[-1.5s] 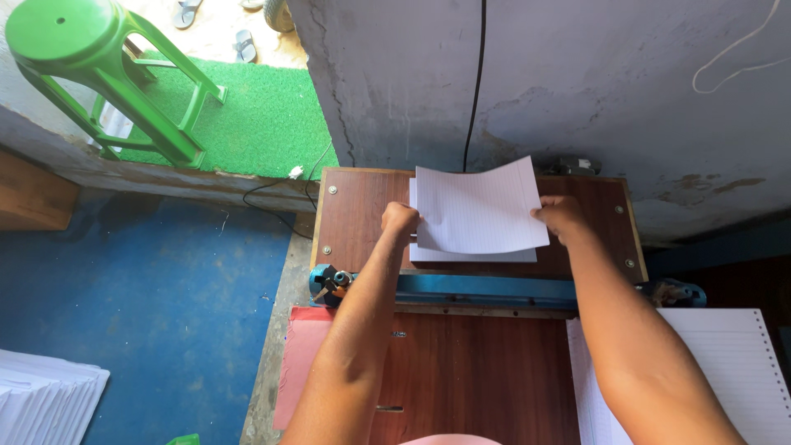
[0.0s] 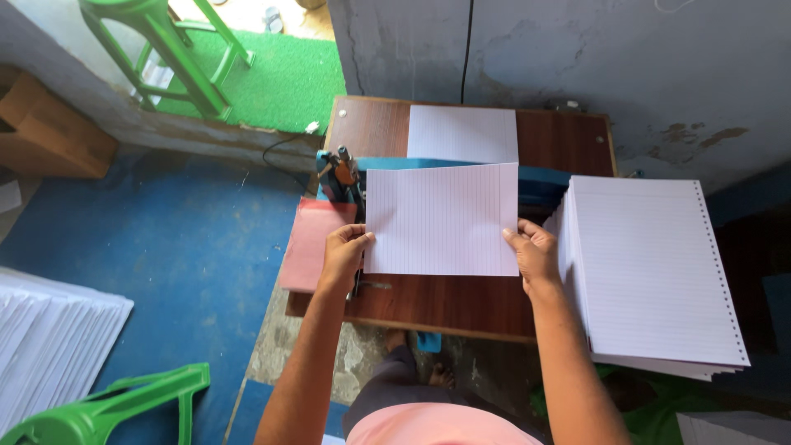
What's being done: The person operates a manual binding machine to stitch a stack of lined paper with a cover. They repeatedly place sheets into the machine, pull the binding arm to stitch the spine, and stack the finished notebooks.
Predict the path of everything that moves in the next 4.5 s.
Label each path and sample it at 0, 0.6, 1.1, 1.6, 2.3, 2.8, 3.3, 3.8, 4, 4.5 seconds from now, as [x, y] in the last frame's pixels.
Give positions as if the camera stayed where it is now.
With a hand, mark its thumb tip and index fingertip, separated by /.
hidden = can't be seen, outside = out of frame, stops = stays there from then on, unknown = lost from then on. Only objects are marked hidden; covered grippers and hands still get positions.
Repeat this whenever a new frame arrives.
thin sheaf of lined paper: [441, 221] [441, 260] [444, 252] [445, 243] [426, 238] stops
left hand: [372, 234]/[374, 228] [383, 264]/[379, 258] [387, 252]/[380, 250] [388, 243]/[382, 244] [387, 265]/[390, 267] [394, 269]/[391, 272] [393, 271]/[396, 273] stops
right hand: [505, 231]/[503, 221] [491, 267]/[495, 261] [500, 281]/[502, 282] [498, 267]/[499, 269] [480, 258]/[481, 258] [478, 258]/[483, 254] [469, 280]/[487, 251] [464, 281]/[482, 251] stops

